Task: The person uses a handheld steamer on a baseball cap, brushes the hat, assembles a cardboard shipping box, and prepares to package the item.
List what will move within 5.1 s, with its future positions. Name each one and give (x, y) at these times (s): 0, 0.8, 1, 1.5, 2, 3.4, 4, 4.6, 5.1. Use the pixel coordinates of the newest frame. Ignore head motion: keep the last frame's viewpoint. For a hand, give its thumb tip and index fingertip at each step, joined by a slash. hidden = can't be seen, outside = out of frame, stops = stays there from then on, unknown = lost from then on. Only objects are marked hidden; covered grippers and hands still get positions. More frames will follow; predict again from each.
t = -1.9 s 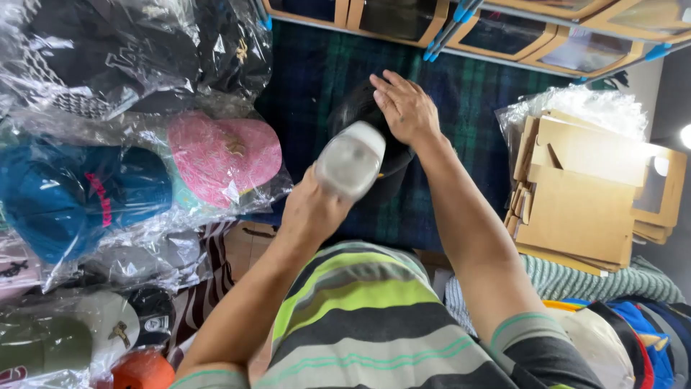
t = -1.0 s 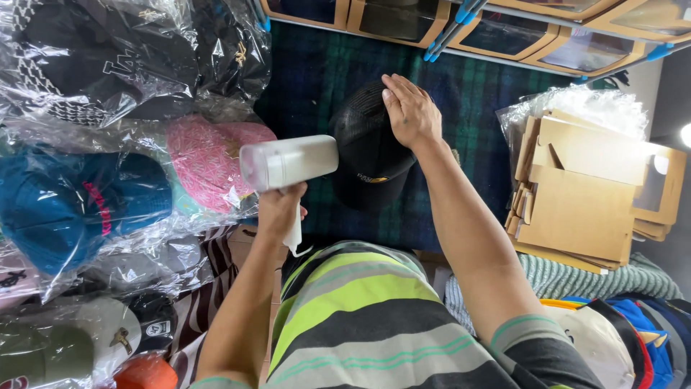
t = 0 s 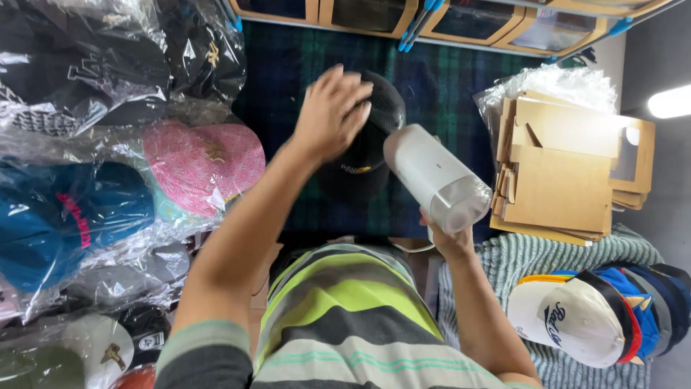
white handheld steamer: (435, 178) (402, 184) (398, 166) (398, 180) (416, 195) (324, 200) (411, 199) (319, 190) (402, 206)
left hand: (367, 108)/(370, 88) (387, 87)/(380, 76) (388, 88)/(379, 75) (389, 88)/(379, 76) (387, 85)/(377, 75) (315, 174)/(327, 179) (317, 177)/(320, 182) (318, 182)/(322, 185) (318, 182)/(319, 189)
right hand: (422, 212)/(427, 205) (400, 218)/(413, 215) (396, 197)/(409, 179) (399, 215)/(419, 191) (403, 213)/(429, 194) (336, 226)/(352, 205) (419, 216)/(431, 200) (331, 217)/(350, 196) (398, 236)/(423, 225)

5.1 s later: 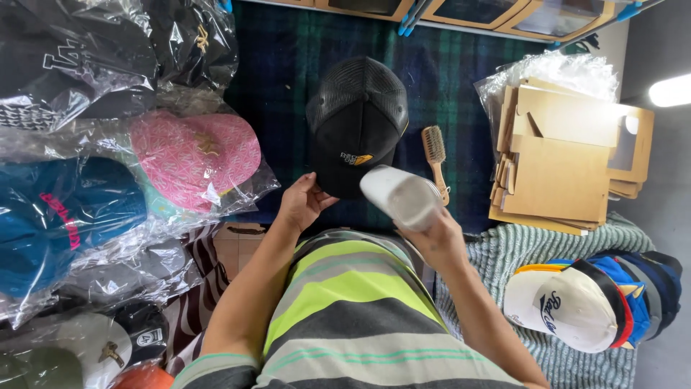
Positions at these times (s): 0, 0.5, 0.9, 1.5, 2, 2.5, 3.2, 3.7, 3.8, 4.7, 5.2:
white handheld steamer: (402, 197) (412, 149) (416, 183) (456, 149) (442, 143) (431, 127) (241, 76) (233, 82) stops
wooden brush: (436, 160) (436, 160) (436, 160) (436, 160) (436, 160) (436, 160) (436, 160) (438, 156) (437, 152) (411, 138) (438, 151)
left hand: (314, 172)/(315, 180) (365, 65)/(373, 60) (360, 64)/(367, 57) (358, 64)/(361, 56) (359, 62)/(353, 63) (369, 184)/(368, 164) (251, 96)/(251, 101) (249, 108)/(228, 111) (249, 119)/(222, 111) (321, 113)/(312, 87) (309, 122)/(300, 105)
right hand: (398, 227)/(423, 215) (401, 183)/(425, 152) (409, 174)/(422, 167) (439, 167)/(437, 183) (444, 149)/(428, 163) (395, 172)/(396, 165) (385, 187)/(385, 177) (435, 175)/(452, 164) (435, 173)/(448, 163) (410, 154)/(411, 145) (440, 153)/(442, 157)

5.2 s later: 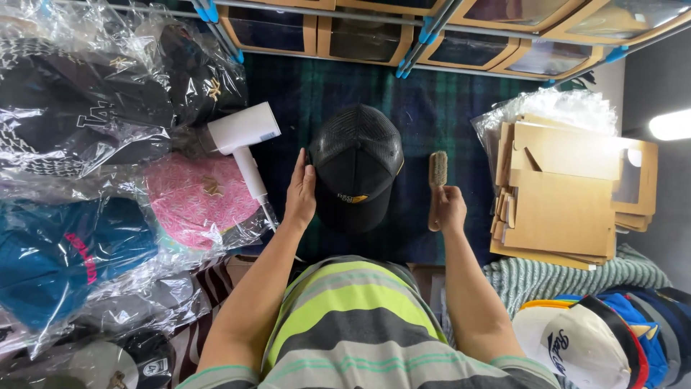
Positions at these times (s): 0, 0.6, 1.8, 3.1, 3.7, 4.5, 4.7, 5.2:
black mesh baseball cap with yellow logo: (355, 165) (357, 166) (355, 90) stops
brown cardboard box with window: (567, 192) (567, 192) (567, 192) (663, 190) (425, 185) (362, 177) (375, 235) (382, 212)
left hand: (309, 165)/(302, 148) (314, 142)/(314, 139) (452, 188)/(452, 183) (660, 152)/(680, 121) (344, 212)/(363, 185) (288, 211)/(290, 173) (280, 208)/(282, 173) (325, 215)/(334, 193)
right hand: (440, 187)/(443, 190) (406, 148)/(395, 147) (557, 214)/(553, 212) (643, 254)/(661, 233) (478, 177)/(500, 148) (500, 179)/(477, 171) (480, 193)/(466, 180) (473, 214)/(457, 169)

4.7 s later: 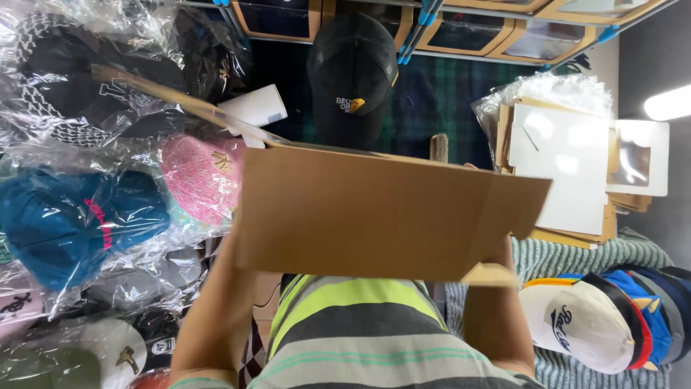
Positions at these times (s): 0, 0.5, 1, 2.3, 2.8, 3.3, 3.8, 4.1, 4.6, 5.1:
brown cardboard box with window: (373, 211) (379, 190) (392, 175) (361, 174) (362, 180) (364, 173) (363, 171) (368, 173) (370, 168) (368, 162)
left hand: (280, 183)/(282, 149) (324, 195)/(332, 174) (350, 211)/(356, 201) (310, 171)/(301, 136) (328, 167)/(309, 141) (293, 150)/(294, 145) (287, 152)/(282, 157) (295, 157)/(259, 147) (318, 163)/(308, 150) (312, 161)/(287, 130)
right hand: (473, 165)/(460, 156) (466, 183)/(451, 144) (440, 216)/(471, 151) (399, 183)/(417, 131) (402, 170)/(415, 127) (441, 160)/(435, 153) (439, 163)/(439, 173) (447, 157)/(460, 151) (445, 159)/(452, 156) (425, 169)/(448, 146)

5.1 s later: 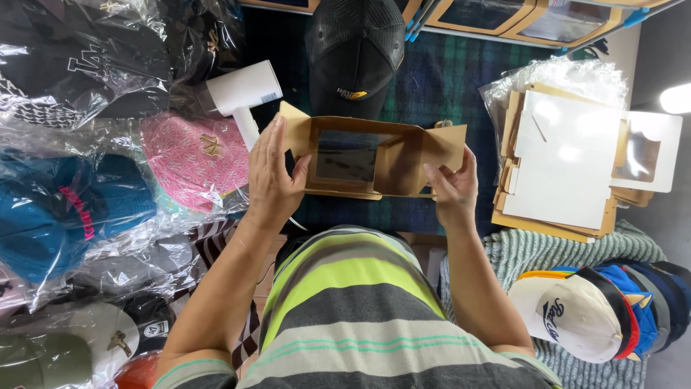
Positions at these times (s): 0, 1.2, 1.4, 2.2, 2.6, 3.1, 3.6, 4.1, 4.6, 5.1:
brown cardboard box with window: (369, 157) (361, 152) (359, 151) (363, 152) (363, 156) (349, 143) (349, 145) (348, 145) (348, 149) (348, 151)
left hand: (308, 153)/(282, 121) (302, 170)/(308, 158) (311, 155)/(304, 162) (327, 158)/(312, 143) (338, 144)/(346, 126) (327, 149)/(362, 88) (345, 150)/(349, 141) (363, 159)/(360, 155) (367, 169)/(360, 162) (367, 167)/(360, 161)
right hand: (429, 165)/(455, 140) (428, 173)/(416, 160) (424, 166)/(416, 175) (401, 168)/(408, 156) (393, 171)/(421, 147) (393, 165)/(400, 141) (387, 152)/(383, 137) (386, 149)/(382, 136) (375, 136)/(375, 130) (374, 161)/(364, 145)

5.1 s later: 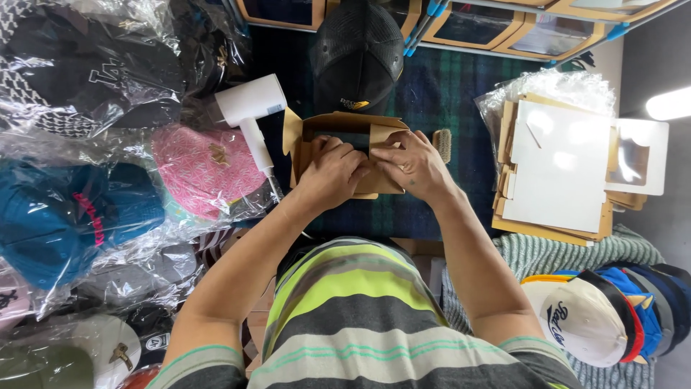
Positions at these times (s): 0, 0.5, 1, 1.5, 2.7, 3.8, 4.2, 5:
left hand: (370, 169)/(364, 162) (369, 168)/(363, 162) (370, 165)/(364, 155) (311, 152)/(310, 130) (339, 156)/(326, 125) (343, 142)/(334, 123) (337, 142)/(329, 117) (333, 142)/(325, 117)
right hand: (377, 162)/(368, 147) (373, 160)/(375, 154) (376, 149)/(374, 141) (354, 169)/(348, 109) (347, 171)/(351, 135) (404, 140)/(398, 125) (384, 150)/(390, 124) (377, 148)/(383, 121)

